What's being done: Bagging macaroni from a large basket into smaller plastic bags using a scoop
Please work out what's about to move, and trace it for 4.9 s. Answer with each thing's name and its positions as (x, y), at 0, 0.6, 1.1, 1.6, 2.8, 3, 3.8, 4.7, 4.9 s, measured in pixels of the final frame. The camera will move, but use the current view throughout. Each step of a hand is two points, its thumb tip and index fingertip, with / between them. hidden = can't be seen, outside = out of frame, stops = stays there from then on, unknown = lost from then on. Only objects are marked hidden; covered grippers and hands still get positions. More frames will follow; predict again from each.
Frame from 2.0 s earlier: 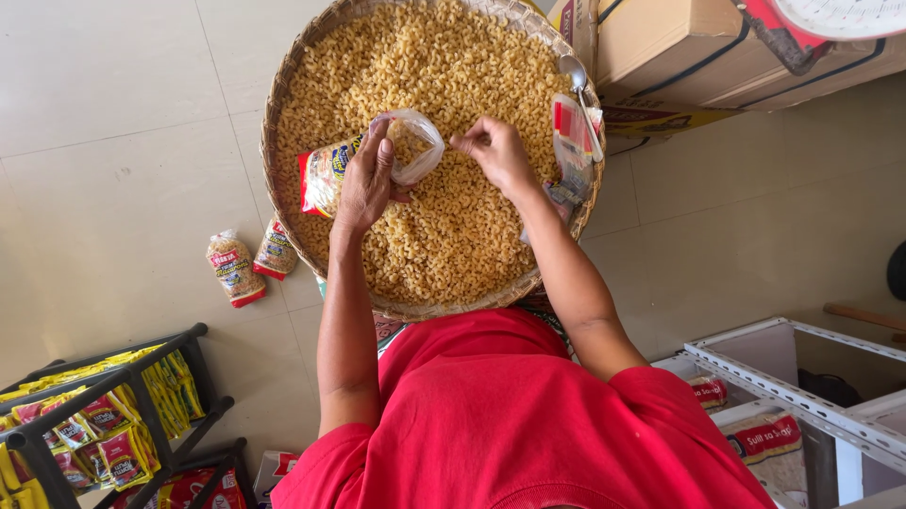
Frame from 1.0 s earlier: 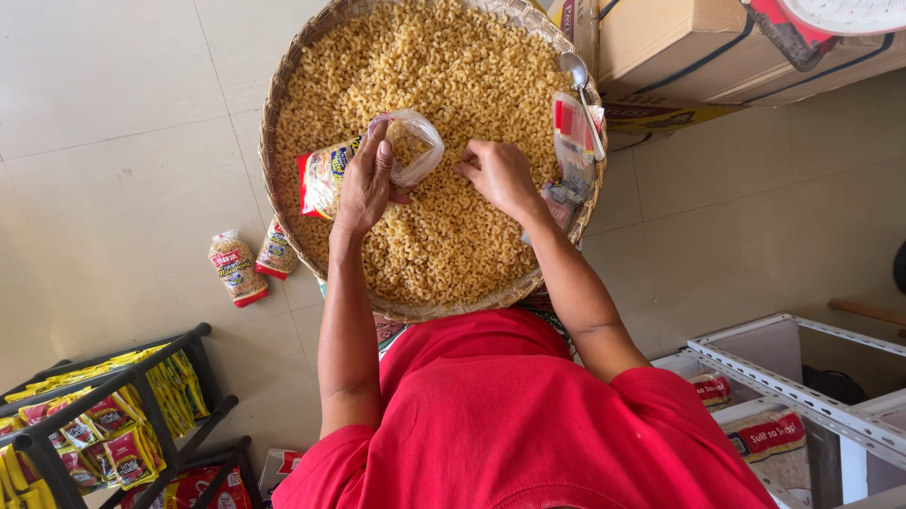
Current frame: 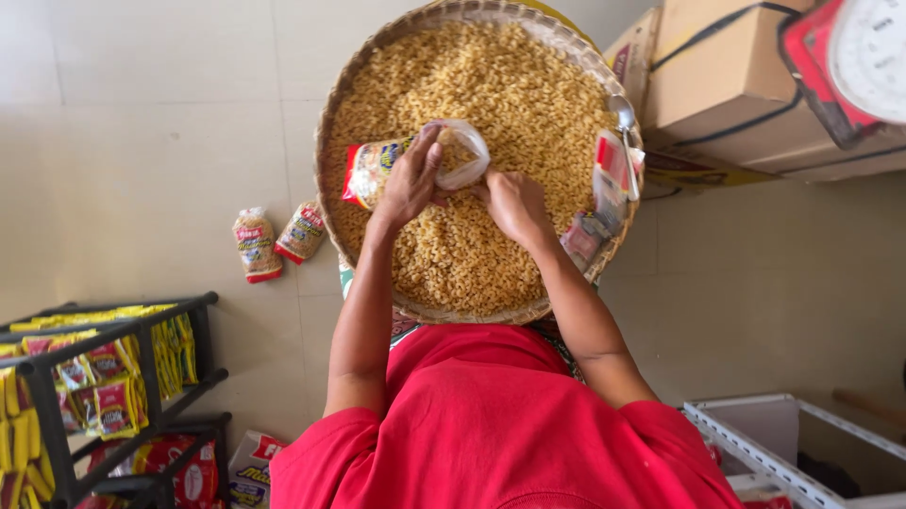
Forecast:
left hand: (447, 147)/(446, 124) (461, 152)/(447, 128) (463, 159)/(447, 130) (452, 151)/(445, 128) (460, 134)/(462, 112) (448, 122)/(444, 98) (439, 141)/(434, 117) (439, 162)/(436, 142) (438, 162)/(435, 141)
right hand: (478, 189)/(482, 188) (490, 197)/(492, 188) (515, 158)/(506, 173) (496, 179)/(498, 180) (512, 155)/(516, 157) (489, 145)/(492, 144) (510, 148)/(509, 146) (483, 162)/(483, 158) (488, 165)/(489, 166)

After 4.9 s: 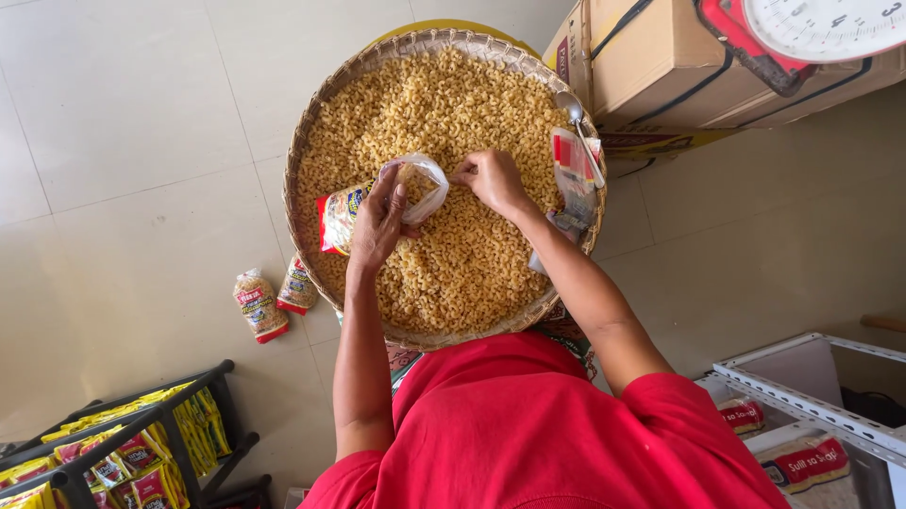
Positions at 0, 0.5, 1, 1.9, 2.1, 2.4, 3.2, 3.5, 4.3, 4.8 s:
right hand: (456, 177)/(457, 177) (452, 179)/(459, 181) (480, 146)/(479, 161) (470, 163)/(465, 178) (462, 172)/(460, 169) (473, 150)/(478, 150) (478, 151)/(478, 164) (465, 173)/(467, 174) (474, 156)/(478, 155) (464, 166)/(474, 154)

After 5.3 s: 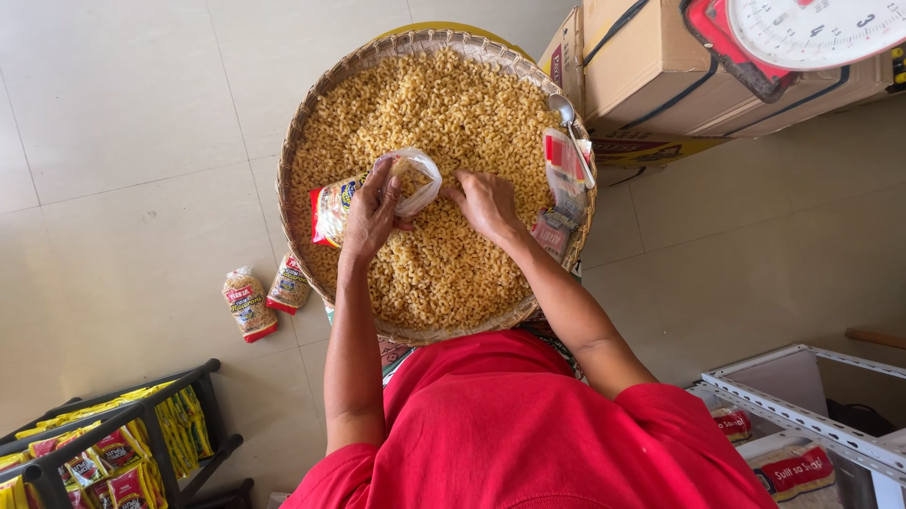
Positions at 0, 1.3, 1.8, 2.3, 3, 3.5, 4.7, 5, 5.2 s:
right hand: (450, 188)/(453, 180) (483, 145)/(478, 145) (465, 163)/(463, 164) (458, 168)/(463, 163) (460, 166)/(468, 168) (462, 165)/(466, 170) (465, 173)/(467, 169) (466, 167)/(467, 172) (466, 154)/(466, 164)

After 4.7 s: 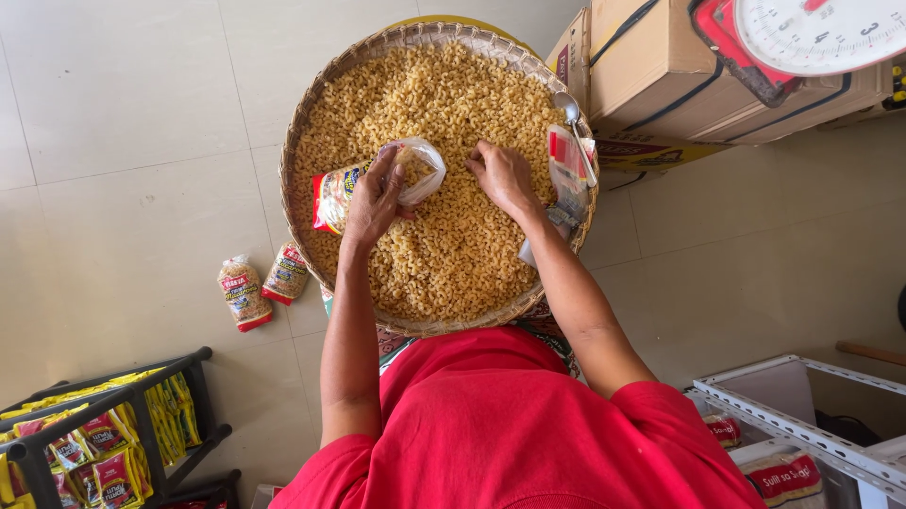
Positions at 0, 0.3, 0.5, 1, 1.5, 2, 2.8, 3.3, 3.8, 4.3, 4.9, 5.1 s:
small handful of dry macaroni: hidden hidden hidden hidden hidden hidden hidden (485, 174) (452, 156) (447, 155) (440, 153) (437, 153)
left hand: (405, 167)/(399, 150) (406, 167)/(399, 151) (406, 167)/(399, 151) (405, 168)/(399, 152) (405, 169)/(399, 151) (409, 169)/(399, 152) (420, 192)/(410, 141) (411, 193)/(406, 145) stops
right hand: (469, 165)/(471, 162) (470, 160)/(470, 165) (471, 146)/(471, 156) (485, 140)/(477, 130) (494, 134)/(478, 136) (481, 147)/(474, 148) (452, 161)/(443, 153) (473, 178)/(468, 163) (433, 165)/(428, 155) (433, 151)/(426, 139) (438, 161)/(432, 142) (436, 160)/(434, 146)

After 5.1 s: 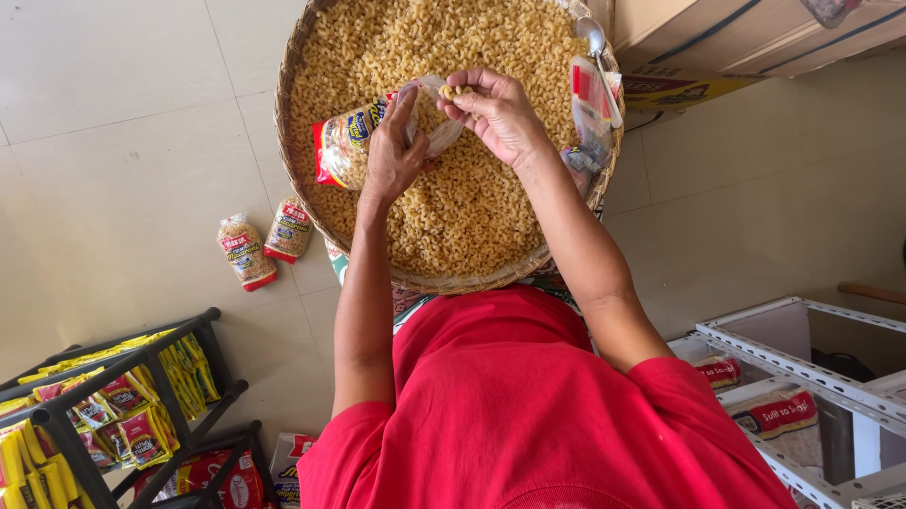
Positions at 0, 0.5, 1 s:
right hand: (453, 100)/(450, 83) (446, 97)/(442, 95) (433, 94)/(432, 94)

